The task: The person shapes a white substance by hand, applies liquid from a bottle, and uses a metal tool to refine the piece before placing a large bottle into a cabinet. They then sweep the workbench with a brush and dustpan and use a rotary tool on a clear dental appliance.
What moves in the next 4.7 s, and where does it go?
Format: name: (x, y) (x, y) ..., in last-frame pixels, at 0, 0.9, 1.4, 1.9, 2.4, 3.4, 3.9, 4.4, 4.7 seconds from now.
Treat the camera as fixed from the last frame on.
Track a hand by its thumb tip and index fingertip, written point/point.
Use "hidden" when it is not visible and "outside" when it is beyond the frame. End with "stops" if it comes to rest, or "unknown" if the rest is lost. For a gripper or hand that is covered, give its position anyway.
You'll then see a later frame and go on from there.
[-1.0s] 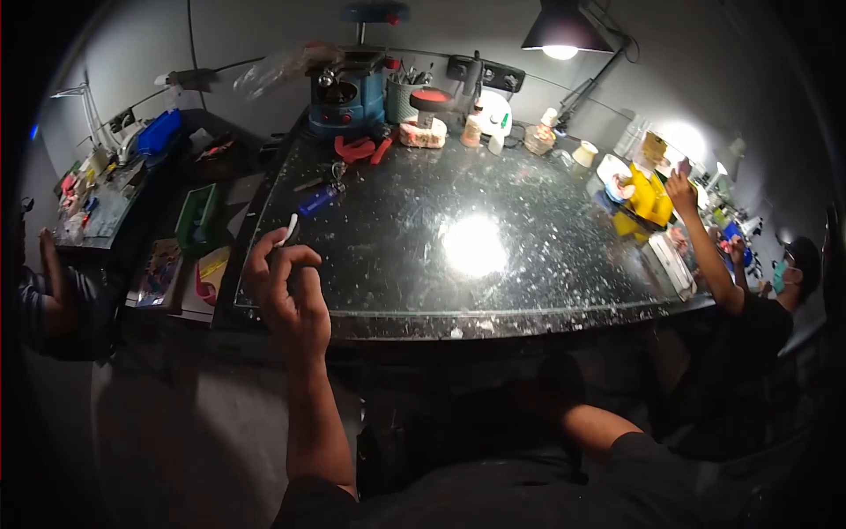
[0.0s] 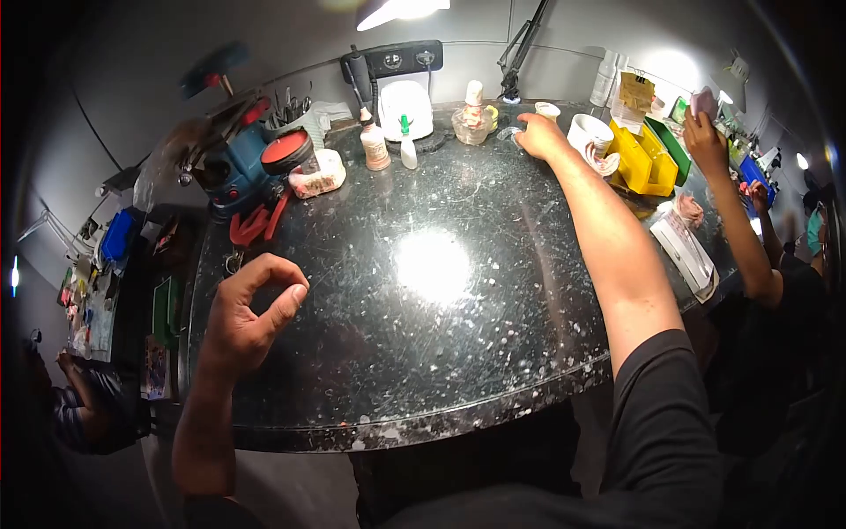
clear dental aligner: (508, 134) (361, 247) (325, 271) (292, 233) (309, 240) (318, 276) hidden hidden hidden
gray corded rotary handpiece: (360, 77) (360, 77) (360, 77) (360, 77) (359, 65) (357, 37) (407, 68) (473, 107) (509, 168)
pale pink nozzle bottle: (374, 145) (374, 145) (374, 145) (374, 145) (374, 145) (374, 145) (374, 145) (371, 137) (358, 128)
left hand: (300, 291)/(298, 291) (358, 262)/(356, 242) (312, 287)/(308, 286) (273, 257)/(276, 254) (292, 265)/(293, 263) (304, 282)/(297, 264) (329, 263)/(321, 237) (380, 145)/(354, 131) (368, 131)/(357, 123)
right hand: (516, 135)/(520, 121) (368, 255)/(372, 234) (423, 72)/(420, 71) (366, 86)/(379, 84) (366, 85)/(373, 90) outside (449, 0)/outside (537, 44)/(516, 44) (605, 164)/(586, 169)

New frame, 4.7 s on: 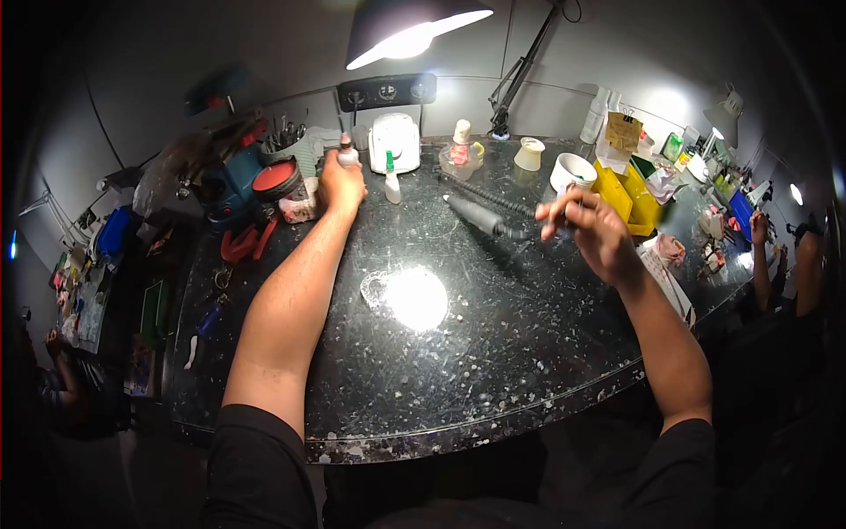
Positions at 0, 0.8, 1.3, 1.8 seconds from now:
gray corded rotary handpiece: (476, 214) (473, 242) (454, 277) (503, 289)
small white bottle with green cap: (393, 184) (376, 170) (353, 174) (353, 174)
left hand: (357, 163)/(347, 154) (387, 178)/(372, 170) (369, 195)/(337, 178) unknown
right hand: (573, 211)/(554, 215) (465, 240)/(486, 219) (474, 285)/(460, 263) (483, 290)/(524, 288)

